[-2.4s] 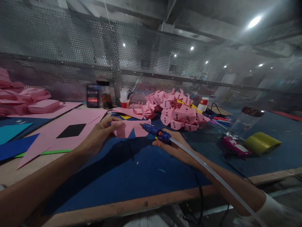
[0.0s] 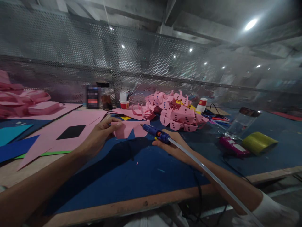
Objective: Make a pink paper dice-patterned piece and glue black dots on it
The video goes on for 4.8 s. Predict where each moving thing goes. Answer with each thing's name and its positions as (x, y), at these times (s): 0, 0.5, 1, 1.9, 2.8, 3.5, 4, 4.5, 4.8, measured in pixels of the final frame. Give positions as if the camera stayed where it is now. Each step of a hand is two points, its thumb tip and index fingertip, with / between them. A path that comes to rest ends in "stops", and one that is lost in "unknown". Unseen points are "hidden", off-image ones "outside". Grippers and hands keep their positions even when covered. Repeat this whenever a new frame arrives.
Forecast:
pink notched paper piece: (131, 128) (130, 128) (131, 128) (129, 126) (123, 120) (112, 119) (109, 115) stops
blue hot glue gun: (158, 134) (160, 128) (162, 125) (200, 143) (204, 141) (194, 142) (199, 141) (202, 140) (203, 141)
left hand: (123, 124)/(123, 125) (123, 124)/(122, 126) (123, 124)/(121, 127) (122, 122)/(121, 123) (114, 118)/(114, 118) (103, 117)/(104, 117) (100, 114)/(100, 116) (99, 117)/(99, 116) (98, 115)/(97, 115)
right hand: (154, 144)/(163, 142) (154, 142)/(155, 139) (159, 137)/(157, 138) (203, 150)/(201, 142) (209, 145)/(212, 142) (129, 144)/(126, 142) (160, 133)/(160, 134) (209, 140)/(208, 138) (210, 145)/(213, 143)

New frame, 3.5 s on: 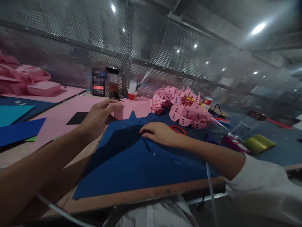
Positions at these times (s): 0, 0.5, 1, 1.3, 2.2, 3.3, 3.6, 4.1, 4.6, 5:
pink notched paper piece: (131, 108) (127, 104) (127, 105) (126, 104) (127, 106) (115, 103) (118, 106) (120, 108) stops
blue hot glue gun: (211, 139) (212, 138) (212, 137) (212, 139) (225, 117) (158, 123) (156, 128) (156, 132) stops
left hand: (123, 105)/(122, 106) (119, 102)/(118, 103) (118, 105)/(116, 104) (116, 103)/(114, 103) (120, 105)/(118, 105) (105, 101)/(105, 101) (108, 103)/(108, 103) (111, 105)/(111, 106) (112, 106)/(111, 107) (112, 106)/(111, 108)
right hand: (144, 135)/(140, 133) (173, 127)/(172, 128) (216, 138)/(215, 135) (215, 142)/(218, 141) (211, 126)/(208, 130) (156, 135)/(155, 137) (154, 140)/(155, 142) (156, 143)/(158, 146) stops

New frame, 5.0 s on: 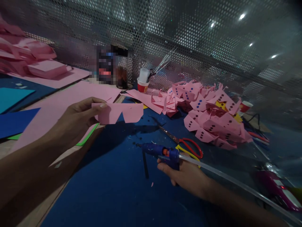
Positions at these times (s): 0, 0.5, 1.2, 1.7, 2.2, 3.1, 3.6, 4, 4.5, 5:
pink notched paper piece: (121, 112) (128, 121) (133, 128) stops
blue hot glue gun: (163, 153) (175, 149) (169, 148) (168, 148) (169, 149) (167, 149) (168, 148) (165, 149) stops
small black paper dot: (137, 144) (145, 128) (145, 127) (145, 128) (144, 127) stops
left hand: (108, 107)/(108, 108) (118, 115)/(117, 116) (124, 121)/(122, 121) (124, 122)/(123, 122) (123, 121)/(122, 122) (124, 122)/(122, 122) (124, 121)/(123, 122) stops
right hand: (158, 164)/(160, 163) (167, 156)/(168, 154) (165, 155)/(166, 153) (165, 154)/(166, 154) (166, 155)/(167, 155) (166, 155)/(166, 154) (166, 154)/(166, 154) (163, 156)/(165, 154) stops

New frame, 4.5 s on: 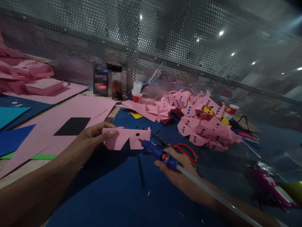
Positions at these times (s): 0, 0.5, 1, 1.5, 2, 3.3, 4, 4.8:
pink notched paper piece: (127, 137) (127, 137) (127, 137) (127, 137) (128, 137) (128, 137) (125, 133) (114, 122)
blue hot glue gun: (160, 155) (160, 155) (160, 155) (160, 155) (160, 155) (161, 155) (168, 145) (170, 141)
small black paper dot: (138, 134) (138, 134) (138, 134) (138, 135) (138, 135) (138, 135) (135, 130) (124, 116)
left hand: (118, 130)/(117, 131) (118, 130)/(117, 131) (117, 130)/(117, 132) (118, 130)/(117, 132) (118, 130)/(117, 132) (118, 130)/(117, 132) (116, 128)/(114, 130) (105, 120)/(103, 121)
right hand: (158, 162)/(161, 162) (158, 161)/(161, 161) (159, 161)/(161, 161) (159, 161)/(161, 161) (159, 160)/(161, 161) (159, 159)/(163, 161) (160, 155)/(161, 161) (161, 150)/(162, 155)

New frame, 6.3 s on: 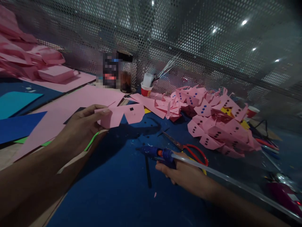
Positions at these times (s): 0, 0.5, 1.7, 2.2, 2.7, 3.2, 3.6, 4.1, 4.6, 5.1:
pink notched paper piece: (122, 114) (122, 114) (132, 127) stops
blue hot glue gun: (159, 155) (162, 152) (171, 147) (171, 147) (170, 148) (171, 148) (169, 148) (170, 149) (168, 150) (168, 150)
small black paper dot: (131, 109) (131, 109) (143, 125) (143, 124) (143, 125) (143, 124) stops
small black paper dot: hidden (138, 146) (145, 130) (145, 130) (145, 130) (144, 130) (145, 131) (144, 128) stops
left hand: (111, 113)/(110, 113) (112, 113)/(110, 113) (122, 121)/(121, 123) stops
right hand: (158, 164)/(161, 169) (158, 162)/(160, 165) (167, 154)/(169, 156) (166, 155)/(169, 156) (166, 156)/(165, 151) (166, 156)/(166, 152) (165, 155)/(165, 152) (165, 156)/(166, 156) (165, 157)/(168, 158) (165, 158)/(168, 159)

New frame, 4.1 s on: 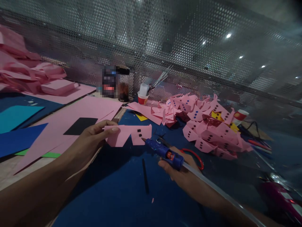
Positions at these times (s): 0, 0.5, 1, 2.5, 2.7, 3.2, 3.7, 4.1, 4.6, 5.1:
pink notched paper piece: (129, 134) (129, 133) (128, 134) (129, 134) (129, 134) (129, 134) (129, 134) (129, 134) (128, 133) (125, 128)
blue hot glue gun: (165, 154) (163, 155) (163, 155) (163, 156) (163, 156) (162, 155) (162, 155) (162, 155) (166, 152) (169, 149)
small black paper dot: (139, 131) (138, 130) (139, 130) (139, 131) (139, 131) (139, 131) (139, 131) (139, 130) (138, 130) (134, 124)
small black paper dot: (140, 136) (140, 135) (140, 135) (140, 135) (140, 135) (140, 135) (140, 135) (140, 135) (139, 135) (135, 129)
right hand: (161, 161)/(162, 161) (161, 162)/(164, 163) (161, 163)/(164, 164) (161, 161)/(163, 163) (161, 160)/(164, 163) (162, 161)/(166, 164) (162, 161)/(167, 164) (162, 161)/(167, 164) (163, 159)/(167, 162) (162, 157)/(167, 167)

